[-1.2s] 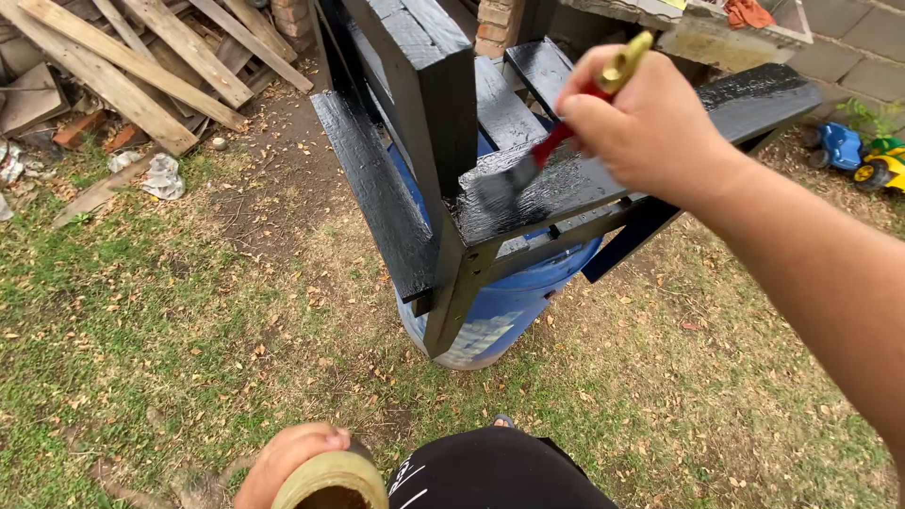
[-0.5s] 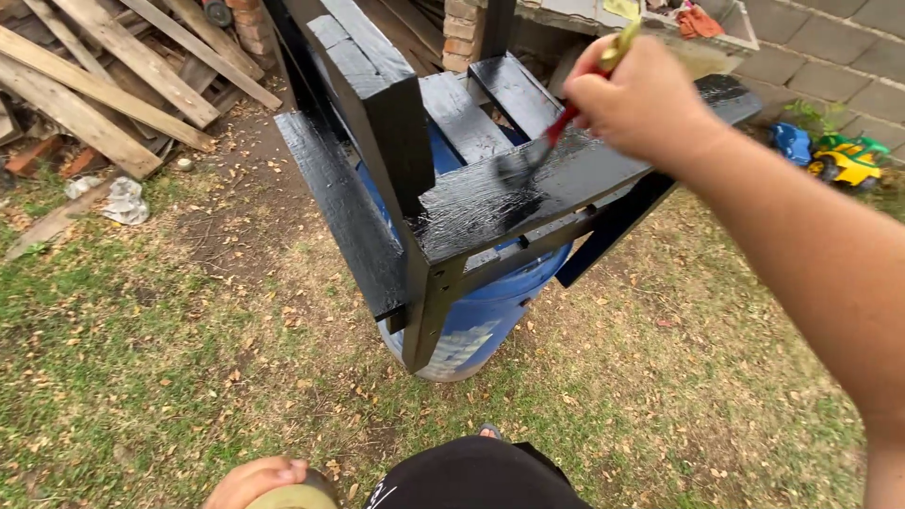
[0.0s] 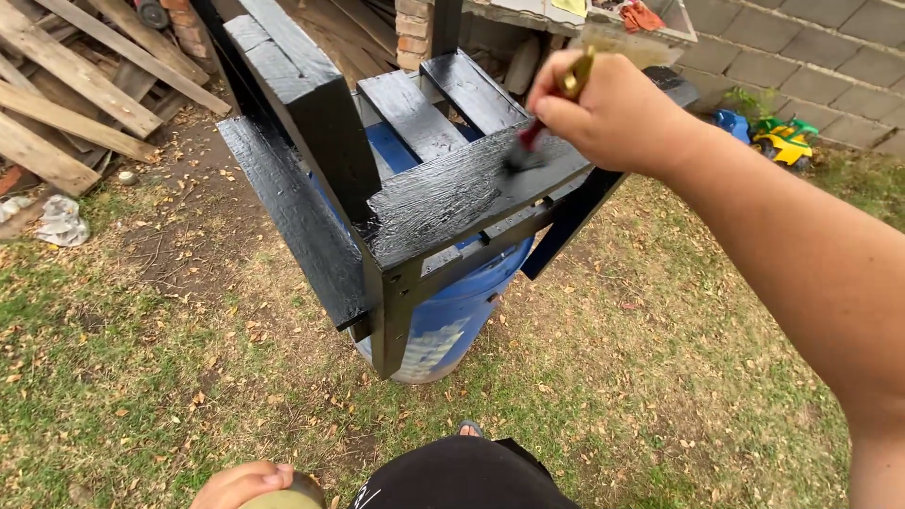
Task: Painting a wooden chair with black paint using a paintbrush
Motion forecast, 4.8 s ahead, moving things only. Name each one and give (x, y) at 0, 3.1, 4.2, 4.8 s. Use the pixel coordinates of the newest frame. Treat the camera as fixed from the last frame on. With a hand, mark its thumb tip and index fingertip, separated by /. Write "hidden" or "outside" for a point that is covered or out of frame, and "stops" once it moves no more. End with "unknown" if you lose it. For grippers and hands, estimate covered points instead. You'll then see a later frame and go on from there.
red-handled paintbrush: (539, 124) (588, 52) (579, 142) (595, 138)
yellowish paint jar: (286, 499) (446, 396) (350, 467) (321, 491)
left hand: (283, 508)/(288, 474) (444, 404)/(442, 382) (349, 480)/(352, 433) (318, 506)/(328, 455)
right hand: (538, 115)/(540, 130) (596, 31)/(587, 40) (585, 131)/(581, 139) (607, 119)/(603, 135)

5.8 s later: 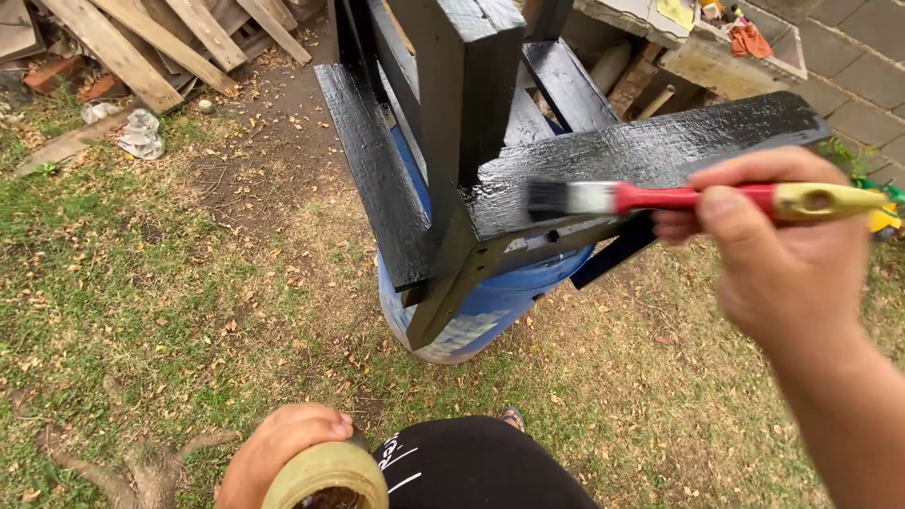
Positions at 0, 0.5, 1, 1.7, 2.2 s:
red-handled paintbrush: (679, 199) (585, 206) (571, 157) (623, 118) (594, 116)
yellowish paint jar: (325, 481) (356, 479) (374, 454) (382, 444) (398, 429)
left hand: (323, 494)/(345, 432) (371, 485)/(376, 425) (376, 465)/(389, 419) (378, 449)/(390, 407) (389, 442)/(408, 401)
right hand: (706, 184)/(698, 186) (602, 196)/(595, 200) (584, 131)/(573, 143) (645, 87)/(637, 96) (608, 88)/(605, 99)

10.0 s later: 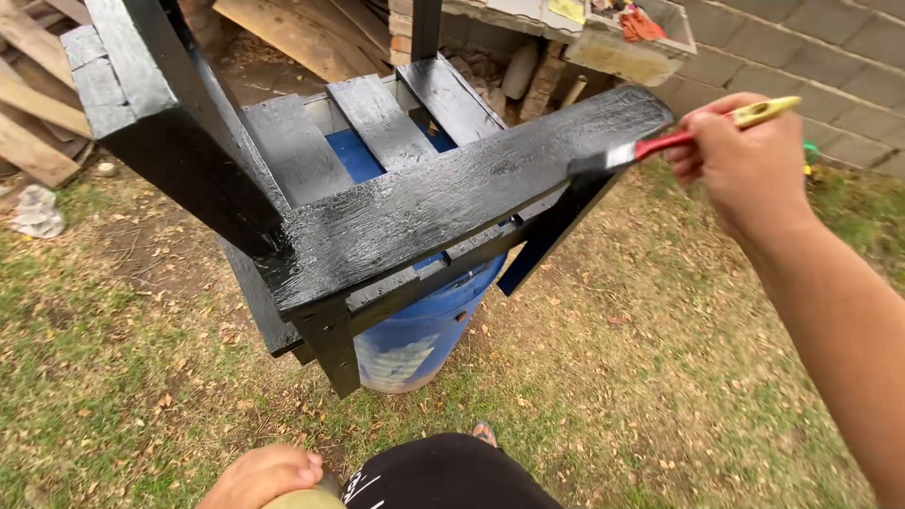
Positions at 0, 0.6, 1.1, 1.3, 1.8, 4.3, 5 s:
red-handled paintbrush: (667, 143) (430, 225) (467, 197) (471, 160) (362, 176) (735, 85) (721, 49)
yellowish paint jar: (308, 499) outside outside outside outside (406, 431) (462, 419)
left hand: outside/(317, 472) outside outside outside outside (396, 422)/(400, 438) (462, 429)/(459, 404)
right hand: (693, 117)/(686, 125) (428, 208)/(430, 230) (467, 171)/(464, 187) (469, 129)/(469, 143) (355, 139)/(358, 166) (746, 74)/(730, 81) (723, 31)/(727, 44)

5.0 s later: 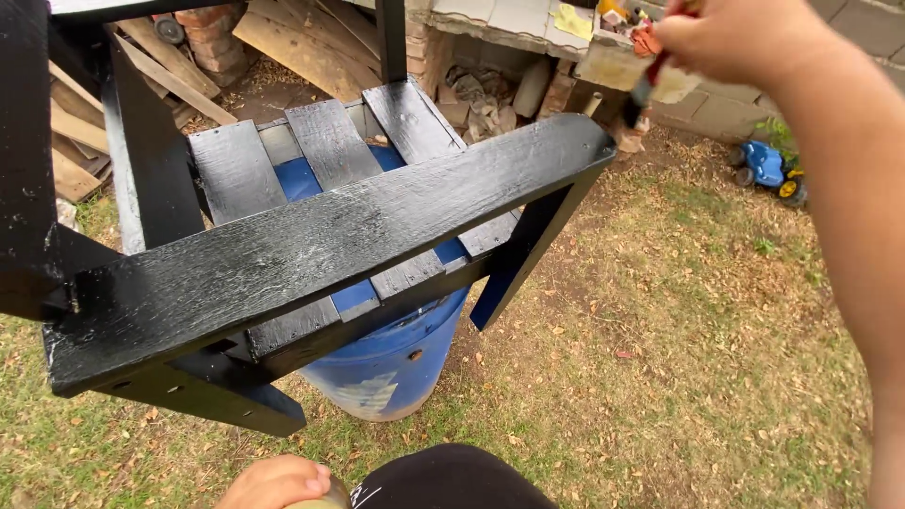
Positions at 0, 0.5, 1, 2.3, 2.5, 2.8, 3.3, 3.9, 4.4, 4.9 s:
red-handled paintbrush: (656, 65) (626, 54) (445, 215) (53, 498) outside outside outside outside outside outside
yellowish paint jar: (322, 499) (333, 492) outside outside outside outside outside outside outside outside
left hand: outside/(327, 480) (329, 501)/(334, 478) outside outside outside outside outside outside outside outside
right hand: (654, 45)/(665, 60) (611, 45)/(630, 58) (442, 206)/(436, 211) outside/(70, 493) outside outside outside outside outside outside

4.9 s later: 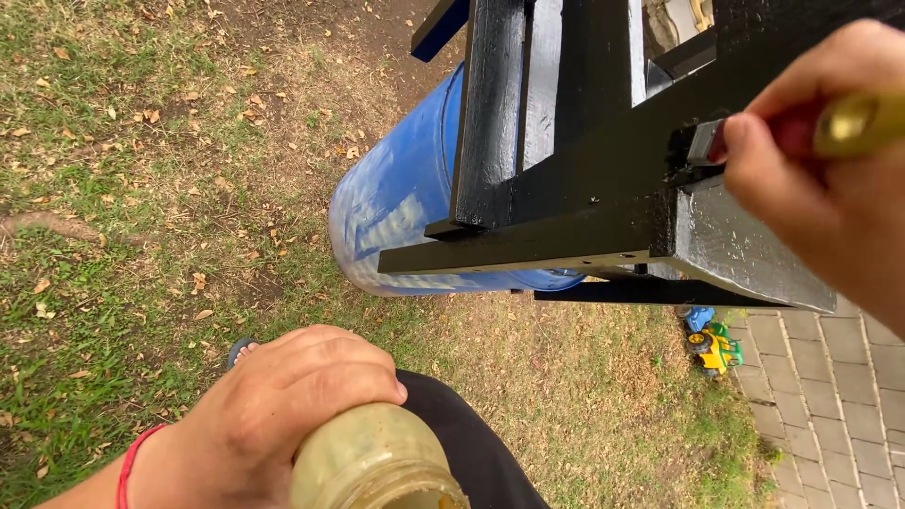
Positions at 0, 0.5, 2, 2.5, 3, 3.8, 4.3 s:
red-handled paintbrush: (771, 137) (802, 406) (746, 273) hidden hidden (506, 369) (584, 348)
yellowish paint jar: (373, 461) (391, 455) (579, 372) (638, 329) (519, 194) (475, 195) (496, 181)
left hand: (370, 469)/(398, 395) (388, 451)/(413, 392) (586, 343)/(582, 323) (633, 314)/(627, 257) (515, 145)/(526, 113) (474, 146)/(490, 122) (493, 117)/(507, 108)
right hand: (732, 123)/(758, 141) (830, 460)/(817, 444) (780, 278)/(755, 263) unknown

